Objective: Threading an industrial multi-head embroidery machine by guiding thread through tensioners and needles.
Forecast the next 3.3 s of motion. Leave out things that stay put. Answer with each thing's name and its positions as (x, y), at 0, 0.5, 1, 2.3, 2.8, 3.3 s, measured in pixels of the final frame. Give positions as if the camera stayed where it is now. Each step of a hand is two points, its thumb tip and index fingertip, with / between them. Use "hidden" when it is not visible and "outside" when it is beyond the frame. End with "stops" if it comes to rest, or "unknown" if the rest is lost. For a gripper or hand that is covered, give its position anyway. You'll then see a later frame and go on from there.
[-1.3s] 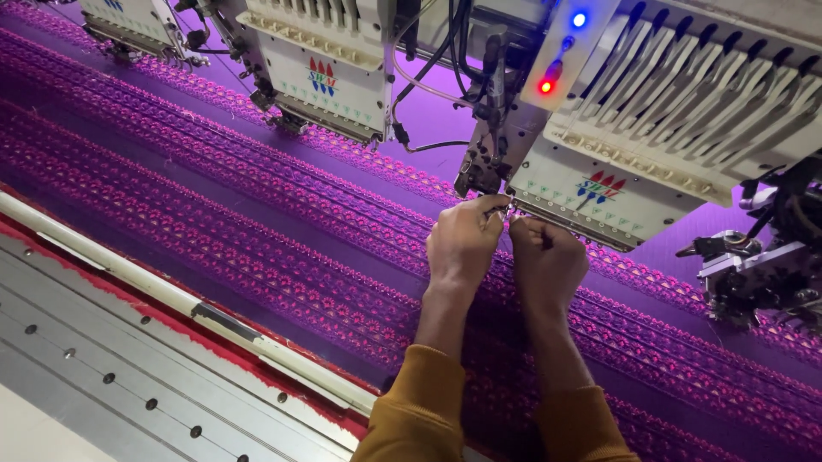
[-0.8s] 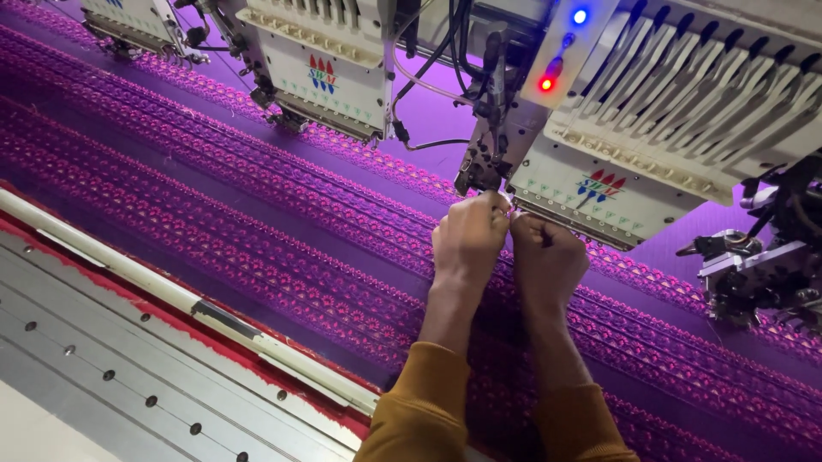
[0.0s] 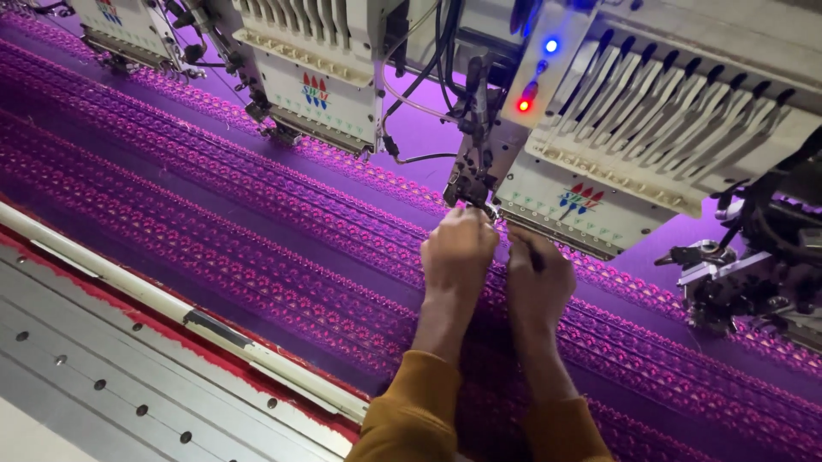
thin embroidery thread: (497, 222) (479, 222) (479, 229) (506, 259) (508, 261) (496, 261)
left hand: (484, 230)/(479, 232) (459, 218)/(458, 225) (462, 225)/(463, 228) (503, 292)/(516, 290) (499, 291)/(508, 287) (469, 280)/(482, 277)
right hand: (518, 240)/(512, 230) (506, 255)/(496, 240) (508, 251)/(490, 225) (499, 256)/(505, 265) (549, 221)/(532, 212) (536, 249)/(527, 236)

